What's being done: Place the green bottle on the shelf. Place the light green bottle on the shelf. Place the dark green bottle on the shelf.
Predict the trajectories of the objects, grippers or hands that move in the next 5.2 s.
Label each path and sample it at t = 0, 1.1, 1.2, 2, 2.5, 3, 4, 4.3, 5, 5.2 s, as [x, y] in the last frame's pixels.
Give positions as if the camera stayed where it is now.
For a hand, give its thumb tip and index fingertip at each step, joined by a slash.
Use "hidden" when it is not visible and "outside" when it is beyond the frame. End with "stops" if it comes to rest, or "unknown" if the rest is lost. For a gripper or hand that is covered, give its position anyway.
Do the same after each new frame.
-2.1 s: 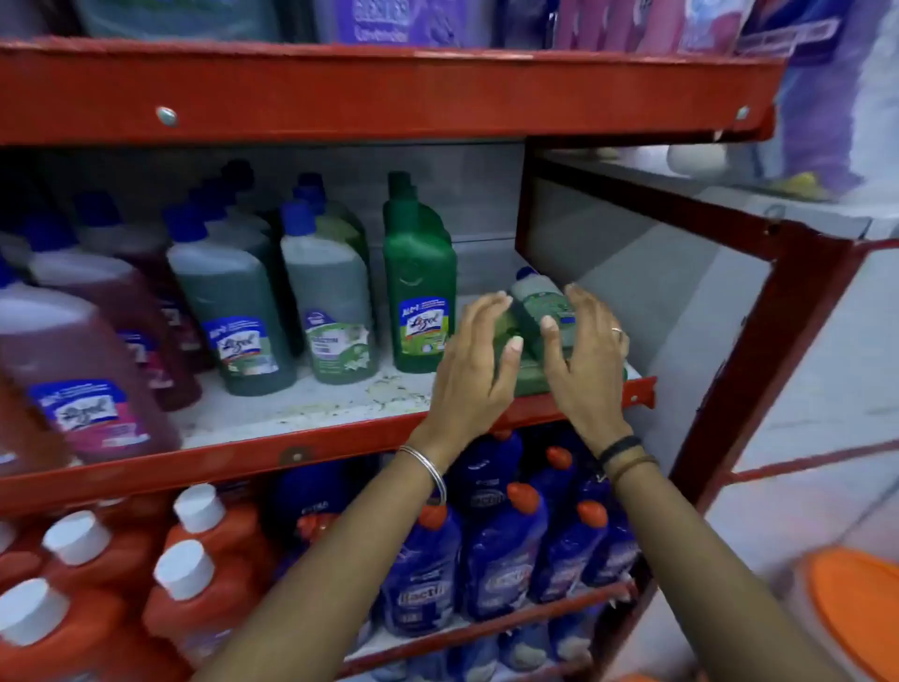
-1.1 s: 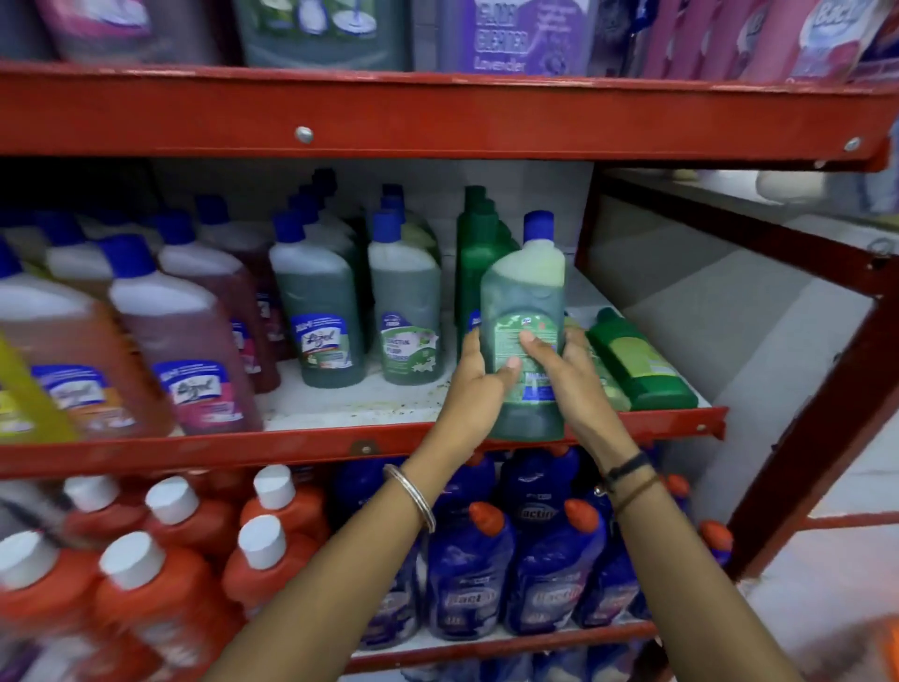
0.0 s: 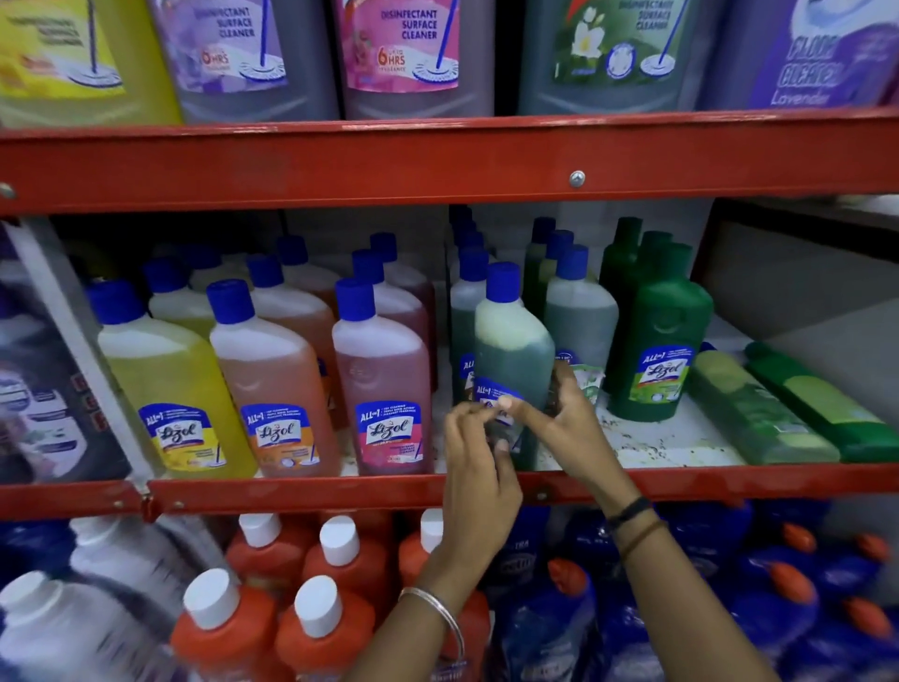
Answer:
grey-green Lizol bottle with blue cap: [510, 368] [486, 370] stops
light green Bactin bottle with blue cap: [754, 408] [754, 408] [754, 408] [780, 375] [611, 362] [601, 366] [586, 365] stops
left hand: [499, 441]/[496, 409] [733, 433]/[711, 402] [749, 428]/[721, 414] [788, 397]/[771, 391] [609, 418]/[581, 371] [588, 426]/[570, 414] [586, 419]/[549, 377] [607, 407]/[573, 367] [851, 414]/[786, 402] [817, 421]/[750, 390]
right hand: [497, 401]/[519, 364] [788, 413]/[803, 401] [800, 429]/[829, 430] [801, 380]/[781, 379] [624, 408]/[629, 362] [593, 387]/[610, 377] [615, 379]/[612, 357] [637, 384]/[632, 371] [828, 395]/[840, 403] [818, 400]/[841, 414]

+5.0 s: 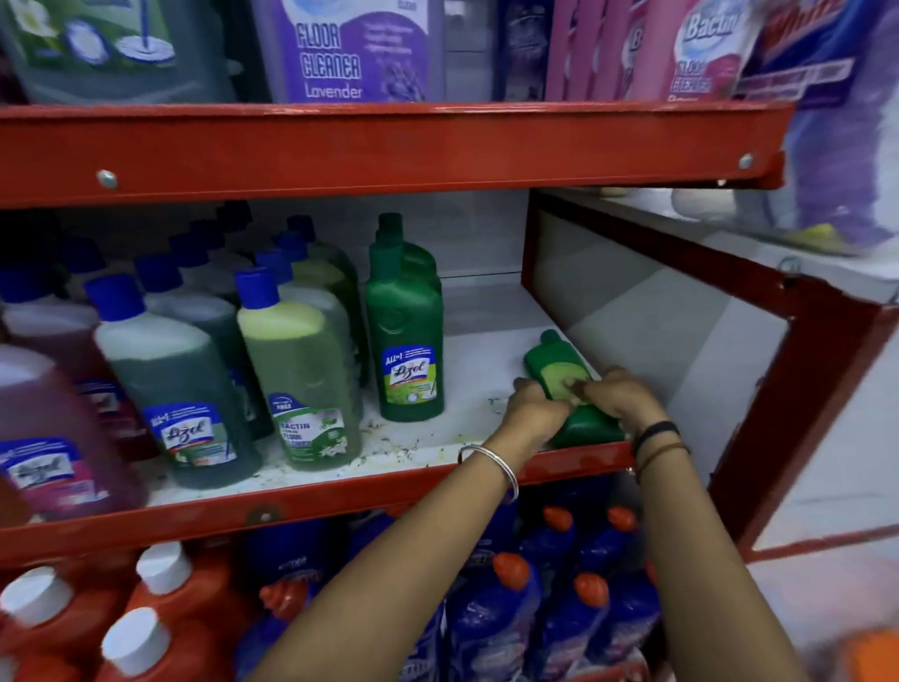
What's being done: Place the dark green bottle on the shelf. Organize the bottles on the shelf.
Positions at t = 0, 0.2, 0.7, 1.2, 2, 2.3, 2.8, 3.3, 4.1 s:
light green Bactin bottle with blue cap: [299, 377] [299, 377] [299, 377] [299, 377] [299, 377] [299, 377] [299, 377] [296, 374] [289, 394]
dark green Lizol bottle with green cap: [567, 388] [552, 381] [425, 358] [424, 364] [421, 364] [421, 364] [417, 376] stops
left hand: [577, 399]/[538, 391] [549, 409]/[505, 382] [411, 433]/[388, 376] [411, 437]/[404, 412] [385, 445]/[373, 381] [390, 454]/[370, 371] [377, 461]/[362, 393] [285, 426]/[252, 374] [90, 479]/[127, 420]
right hand: [567, 382]/[588, 387] [555, 388]/[572, 400] [434, 406]/[452, 363] [405, 398]/[427, 378] [444, 383]/[442, 365] [453, 382]/[445, 376] [464, 403]/[466, 388] [300, 448]/[339, 384] [213, 501]/[255, 427]

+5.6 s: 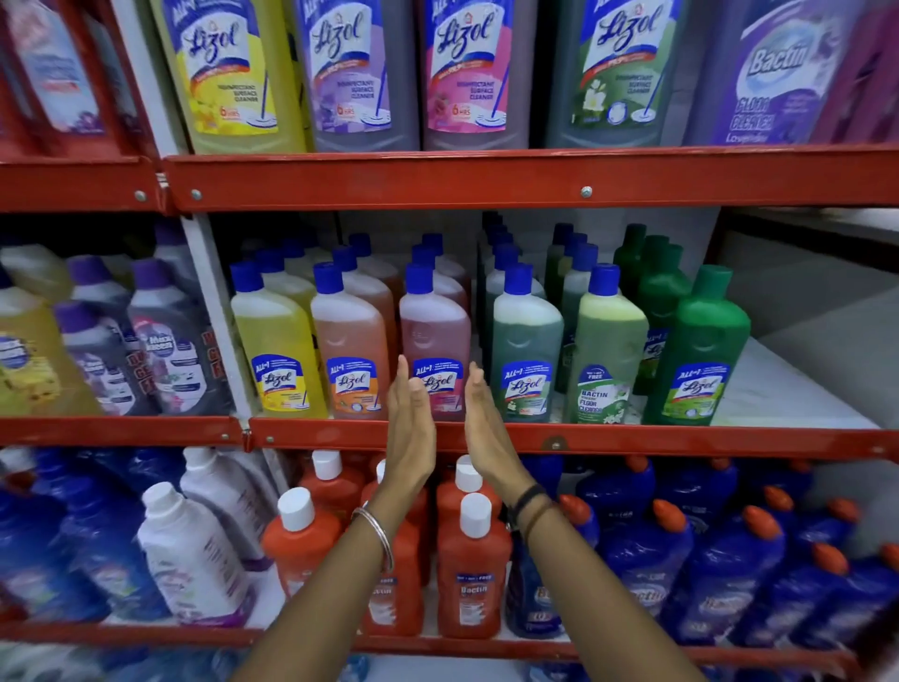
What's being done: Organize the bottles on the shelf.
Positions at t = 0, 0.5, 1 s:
right hand: [466, 369]/[466, 357] [425, 367]/[415, 361] [311, 396]/[330, 374]

